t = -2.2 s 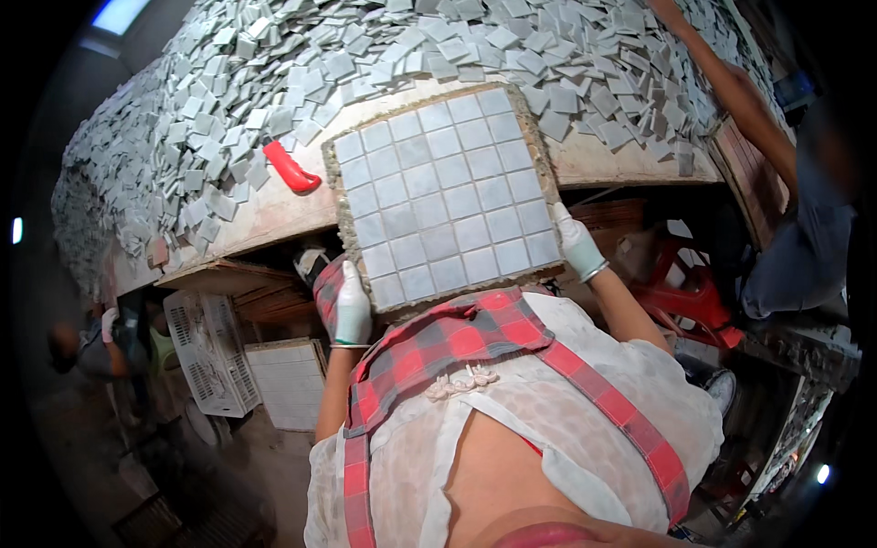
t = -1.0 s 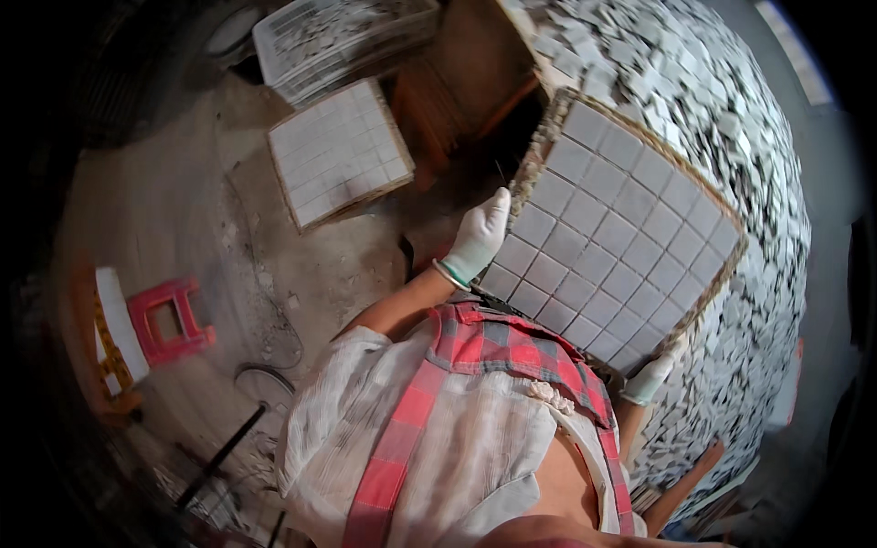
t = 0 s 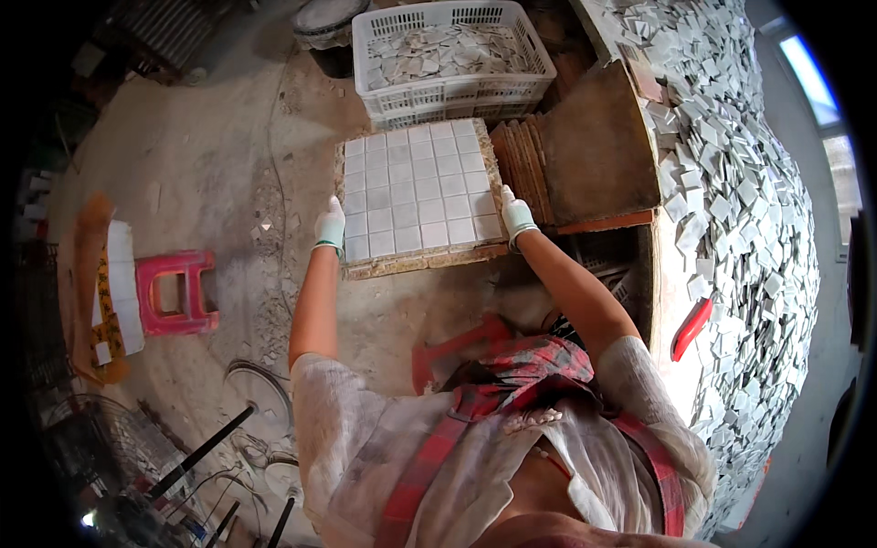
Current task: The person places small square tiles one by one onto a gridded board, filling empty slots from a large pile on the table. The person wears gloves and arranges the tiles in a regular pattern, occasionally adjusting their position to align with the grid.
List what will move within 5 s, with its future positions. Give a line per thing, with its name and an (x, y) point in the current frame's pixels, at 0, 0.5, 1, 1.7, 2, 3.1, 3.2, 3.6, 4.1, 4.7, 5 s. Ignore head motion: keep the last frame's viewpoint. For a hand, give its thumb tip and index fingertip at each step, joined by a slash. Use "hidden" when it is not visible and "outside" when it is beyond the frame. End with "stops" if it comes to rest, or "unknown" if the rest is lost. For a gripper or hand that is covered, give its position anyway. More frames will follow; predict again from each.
board filled with white tiles: (418, 192) (410, 195) (388, 197) (388, 197) hidden hidden hidden hidden hidden hidden hidden
tan gridded board: hidden hidden hidden (506, 179) (569, 263) (593, 401) (598, 399) (598, 399) (598, 399) (598, 399) (597, 408)
left hand: (334, 194)/(335, 220) (357, 206)/(342, 218) (642, 154)/(607, 113) (473, 174)/(473, 153) (469, 285)/(493, 233) (624, 303)/(622, 287) (666, 325)/(670, 323) (707, 434)/(728, 419) (706, 442)/(716, 433) (670, 421)/(683, 420) (647, 395)/(677, 385)
right hand: (501, 182)/(497, 207) (486, 212)/(488, 222) (536, 315)/(535, 309) (585, 383)/(583, 376) (642, 383)/(643, 368) (596, 490)/(583, 489) (641, 494)/(637, 491) (688, 449)/(684, 455) (690, 446)/(683, 452) (651, 477)/(661, 475) (577, 490)/(556, 480)

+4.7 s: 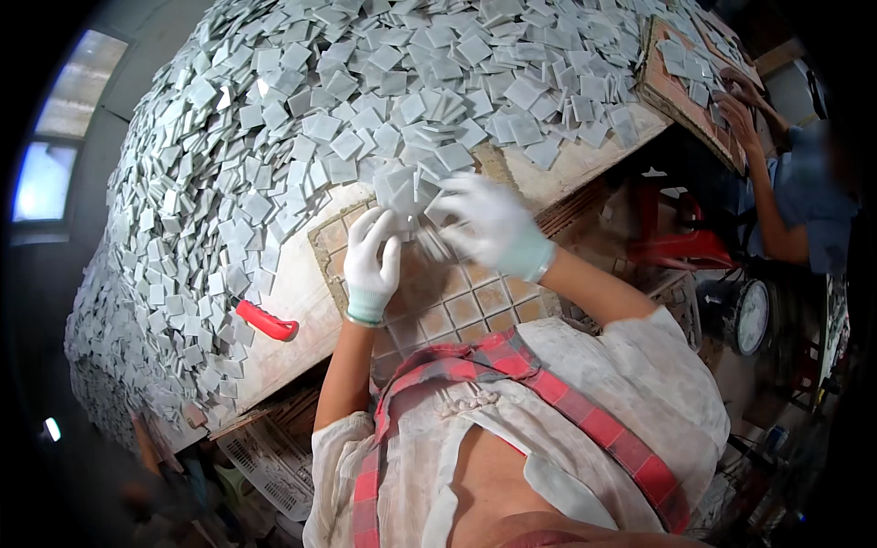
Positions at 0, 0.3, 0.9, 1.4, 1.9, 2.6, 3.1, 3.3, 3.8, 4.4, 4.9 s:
tan gridded board: (432, 263) (439, 268) (433, 269) (433, 269) (433, 269) (433, 269) (433, 269) (433, 269) (433, 269) (436, 274) (411, 257)
handful of gray-white tiles: hidden hidden hidden (421, 141) (420, 150) (393, 247) stops
handful of gray-white tiles: hidden hidden hidden hidden hidden (324, 158) (339, 171) (358, 202) (369, 199) (361, 221) (361, 221)
left hand: (392, 238)/(387, 213) (392, 256)/(369, 225) (368, 134)/(362, 127) (415, 95)/(407, 100) (414, 108)/(406, 109) (302, 181)/(301, 178) (324, 161)/(318, 158) (334, 182)/(337, 176) (360, 194)/(352, 169) (373, 359)/(384, 355) (355, 339)/(378, 345)
right hand: (456, 224)/(454, 201) (530, 247)/(534, 259) (515, 218)/(536, 222) (424, 133)/(431, 108) (415, 137)/(421, 103) (372, 144)/(370, 139) (354, 188)/(359, 172) (374, 209)/(375, 202) (375, 193)/(375, 177) (544, 261)/(543, 271) (504, 205)/(523, 220)

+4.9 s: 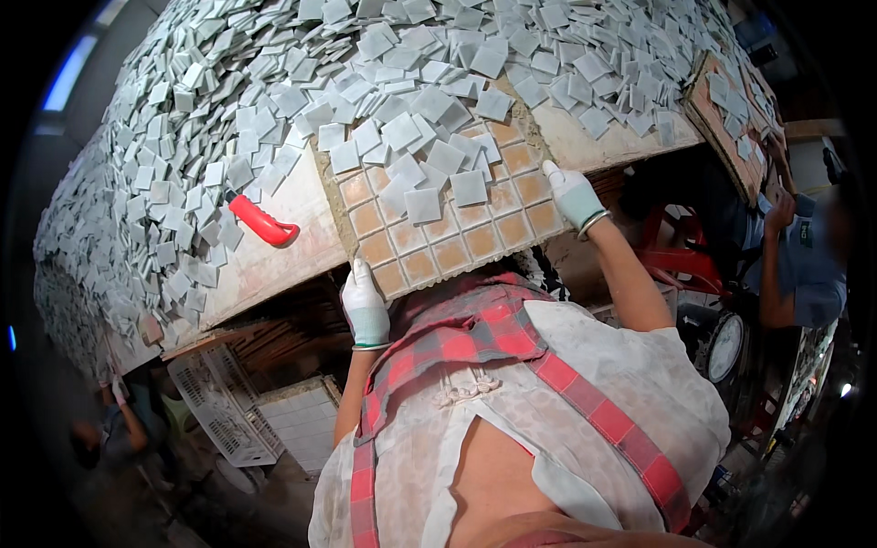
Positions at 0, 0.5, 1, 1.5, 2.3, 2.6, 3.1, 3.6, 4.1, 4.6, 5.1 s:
small square pale tile: hidden (350, 159) (347, 159) (352, 204) (382, 238) (383, 242) stops
small square pale tile: (423, 205) (423, 205) (423, 205) (423, 205) (423, 205) (423, 205) (444, 224) stops
small square pale tile: hidden hidden hidden hidden (400, 196) (400, 196) (402, 193) (388, 274) (393, 277) stops
small square pale tile: hidden hidden hidden hidden hidden hidden (435, 181) (438, 176) (422, 199) (411, 233) (414, 232)
left hand: (355, 261)/(378, 274) (366, 266)/(381, 278) (358, 173)/(343, 146) (330, 210)/(349, 190) (390, 248)/(377, 221) (381, 262)/(378, 242) (406, 208)/(391, 180) (391, 285)/(388, 274) (389, 276)/(383, 258) (380, 237)/(385, 224) (404, 279)/(380, 241)
right hand: (543, 164)/(553, 185) (436, 37)/(431, 24) (456, 52)/(454, 42) (423, 43)/(425, 37) (647, 263)/(649, 260) (479, 209)/(475, 190) (461, 234)/(462, 222) (439, 192)/(451, 169) (437, 198)/(437, 187) (424, 235)/(423, 224) (422, 203)/(420, 175)

